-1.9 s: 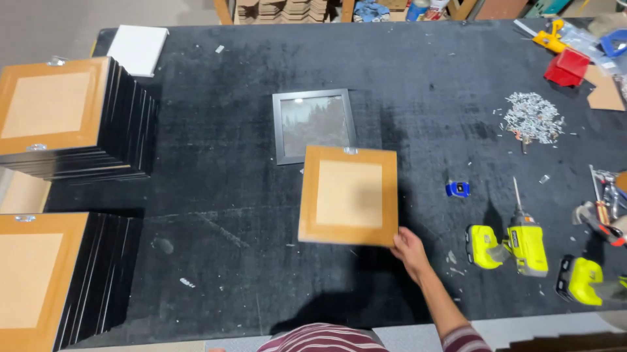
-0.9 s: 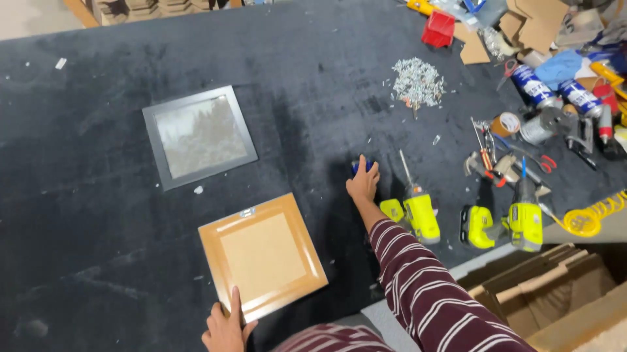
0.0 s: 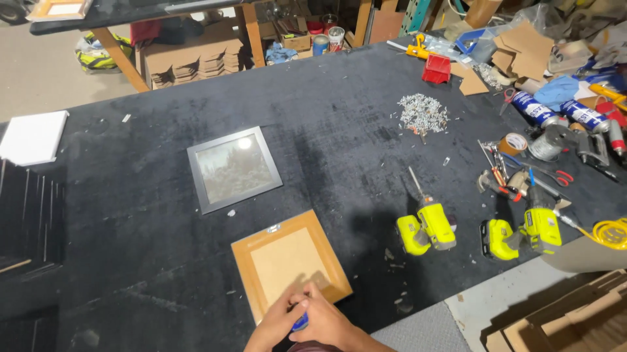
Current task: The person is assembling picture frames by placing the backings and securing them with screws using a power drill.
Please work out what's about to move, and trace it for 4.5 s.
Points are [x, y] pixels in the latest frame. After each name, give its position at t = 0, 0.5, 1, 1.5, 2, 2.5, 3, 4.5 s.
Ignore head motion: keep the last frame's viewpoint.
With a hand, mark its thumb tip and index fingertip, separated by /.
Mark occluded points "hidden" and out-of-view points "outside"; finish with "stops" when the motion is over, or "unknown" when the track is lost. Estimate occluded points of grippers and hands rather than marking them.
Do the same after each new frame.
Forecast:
blue tape measure: [300, 321] outside outside outside outside outside outside hidden
left hand: [308, 297]/[307, 281] [280, 341]/[280, 348] [255, 337]/[259, 349] [257, 336]/[261, 348] [258, 336]/[260, 349] outside [303, 345]/outside [384, 202]/[381, 198]
right hand: [289, 336]/[290, 309] [295, 330]/[293, 316] [313, 306]/[318, 301] [309, 311]/[312, 305] [309, 308]/[311, 309] [316, 324]/[317, 327] [371, 321]/[366, 318] [446, 166]/[451, 157]

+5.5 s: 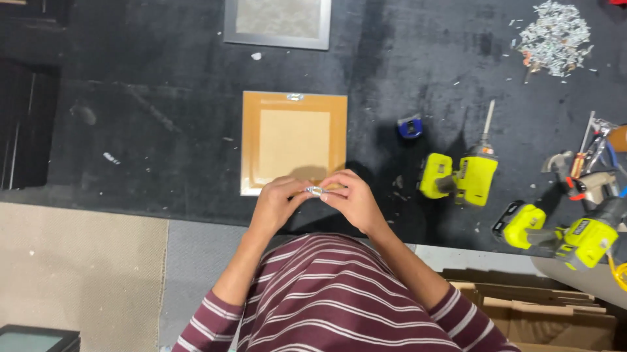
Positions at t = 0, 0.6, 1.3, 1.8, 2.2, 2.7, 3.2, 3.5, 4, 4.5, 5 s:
small metal hanger bracket: [315, 191] [288, 191] [287, 192] [290, 193] stops
left hand: [315, 195]/[316, 186] [284, 195]/[284, 190] [284, 196]/[282, 192] [285, 200]/[286, 188] [224, 192]/[221, 208] [225, 182]/[229, 220] [219, 186]/[220, 221] [220, 189]/[218, 221] [220, 197]/[222, 214] [343, 169]/[342, 184] [396, 196]/[395, 208]
right hand: [322, 196]/[321, 184] [291, 190]/[293, 190] [293, 195]/[293, 189] [295, 197]/[296, 186] [353, 216]/[353, 227] [388, 208]/[377, 213] [390, 208]/[380, 215] [384, 207]/[376, 215] [338, 229]/[335, 232] outside [559, 89]/[559, 87]

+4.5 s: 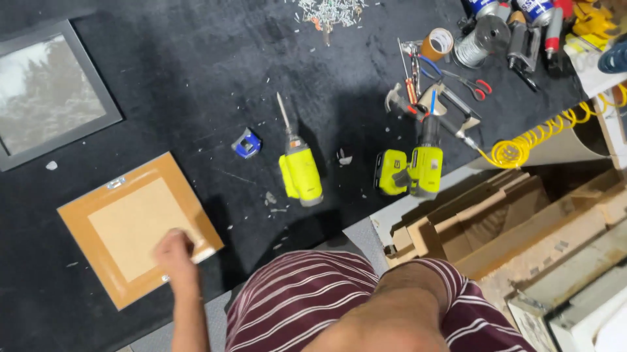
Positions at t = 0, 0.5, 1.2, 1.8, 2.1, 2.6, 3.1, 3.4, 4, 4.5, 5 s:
long metal driver bit: [284, 112] [284, 112] [284, 112] [284, 112] [284, 112] [284, 112] [284, 112] [284, 112] [284, 112] [284, 112] [240, 138]
small silver screws: hidden hidden hidden hidden hidden [356, 1] outside [248, 131] [141, 254] [11, 309] [33, 291]
left hand: [179, 237]/[183, 253] [270, 214]/[271, 229] [266, 219]/[271, 234] [269, 222]/[268, 232] [269, 223]/[268, 234] [268, 218]/[274, 233] [240, 186]/[245, 198] [248, 142]/[250, 127] [154, 236]/[164, 242] [20, 300]/[17, 316] [29, 288]/[38, 292]
right hand: [394, 346]/outside [324, 52]/[323, 50] [359, 12]/[359, 13] [375, 3]/outside [366, 7]/[358, 5] [356, 6]/[358, 8] outside [254, 125]/[247, 127] [141, 328]/[106, 288] [299, 228]/[318, 214] [273, 178]/[277, 195]

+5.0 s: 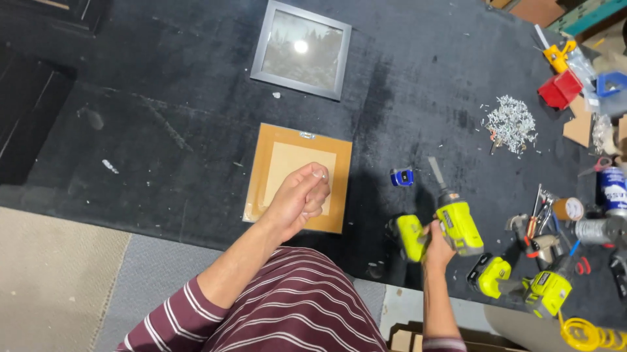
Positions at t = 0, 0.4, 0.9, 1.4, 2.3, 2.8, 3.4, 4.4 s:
lime green impact driver: [452, 227] [423, 257] [418, 253] [413, 260] [375, 269] [407, 255] [457, 263] hidden
long metal driver bit: [437, 172] [345, 198] [339, 198] [332, 204] [363, 189] [433, 197] [495, 231] [544, 157]
small silver screws: [321, 175] [314, 175] [306, 181] [305, 188] hidden hidden hidden hidden
left hand: [321, 171]/[324, 178] [306, 174]/[313, 170] [304, 180]/[310, 174] [304, 185]/[311, 181] [320, 196]/[314, 201] [430, 218]/[426, 226] [463, 239]/[456, 244] unknown
right hand: [433, 214]/[429, 228] [411, 237]/[410, 247] [394, 234]/[398, 236] [390, 251]/[396, 245] [355, 268]/[364, 242] [385, 263]/[390, 234] [498, 210]/[485, 213] [554, 150]/[562, 153]

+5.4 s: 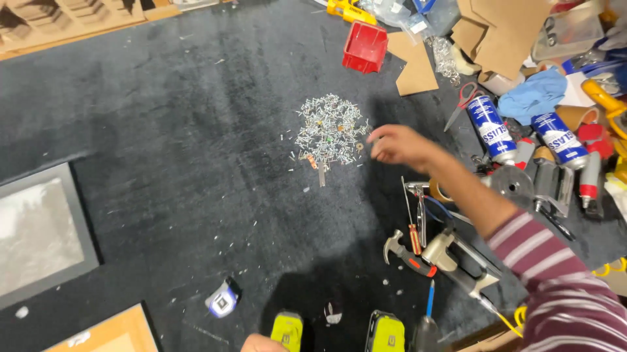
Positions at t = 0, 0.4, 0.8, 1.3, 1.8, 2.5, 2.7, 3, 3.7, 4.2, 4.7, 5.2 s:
lime green impact driver: [287, 330] outside outside outside outside outside outside outside outside outside outside outside
right hand: [379, 155]/[371, 145] outside outside outside outside outside outside outside outside outside outside outside

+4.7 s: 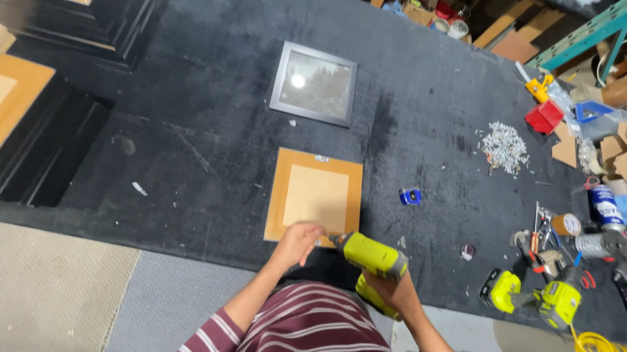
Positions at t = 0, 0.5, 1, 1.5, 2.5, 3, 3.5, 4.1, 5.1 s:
lime green impact driver: [372, 256] [352, 242] [343, 241] [341, 241] [338, 244] [338, 243] [337, 243] [339, 229] [363, 244]
short metal driver bit: [327, 236] hidden hidden hidden hidden hidden hidden hidden [314, 233]
left hand: [320, 231]/[329, 238] [313, 250]/[329, 244] [313, 254]/[328, 243] [315, 254]/[330, 244] [312, 239]/[313, 230] [317, 246]/[315, 234] [317, 245]/[314, 234] [315, 246]/[314, 236] [277, 256]/[287, 239]
right hand: [363, 273]/[368, 254] [349, 261]/[366, 253] [345, 255]/[361, 250] [343, 255]/[359, 253] [339, 254]/[356, 251] [343, 254]/[354, 251] [346, 253]/[354, 251] [349, 246]/[359, 239] [354, 260]/[358, 244]

